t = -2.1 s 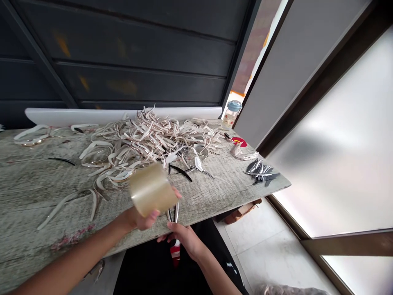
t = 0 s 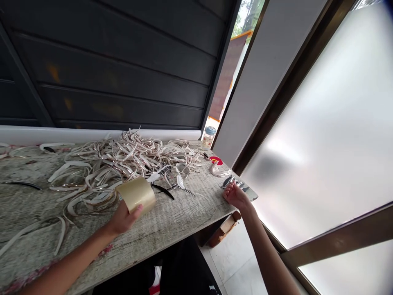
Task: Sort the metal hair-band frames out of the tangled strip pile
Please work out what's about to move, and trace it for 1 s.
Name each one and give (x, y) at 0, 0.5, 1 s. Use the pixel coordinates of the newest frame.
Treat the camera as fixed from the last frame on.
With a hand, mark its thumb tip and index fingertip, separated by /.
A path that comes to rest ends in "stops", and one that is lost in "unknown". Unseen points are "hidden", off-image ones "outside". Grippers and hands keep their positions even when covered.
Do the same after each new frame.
roll of tan tape: (136, 195) (137, 194) (128, 195)
left hand: (145, 206)/(145, 199) (145, 206)/(147, 197) (135, 199)/(141, 193)
right hand: (231, 174)/(234, 187) (214, 177)/(214, 189) (164, 200)/(159, 192)

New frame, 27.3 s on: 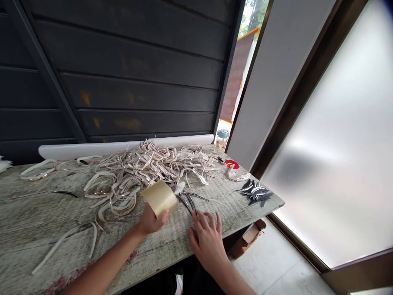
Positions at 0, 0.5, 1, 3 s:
curved metal strip: (185, 205) (185, 222) stops
curved metal strip: (191, 202) (191, 210) (191, 210) (195, 207)
left hand: (168, 213)/(173, 207) (169, 211)/(173, 204) (169, 212)/(173, 207) (166, 207)/(169, 200)
right hand: (192, 228)/(189, 213) (194, 207)/(196, 195) (198, 205)/(193, 204) (189, 242)/(188, 222)

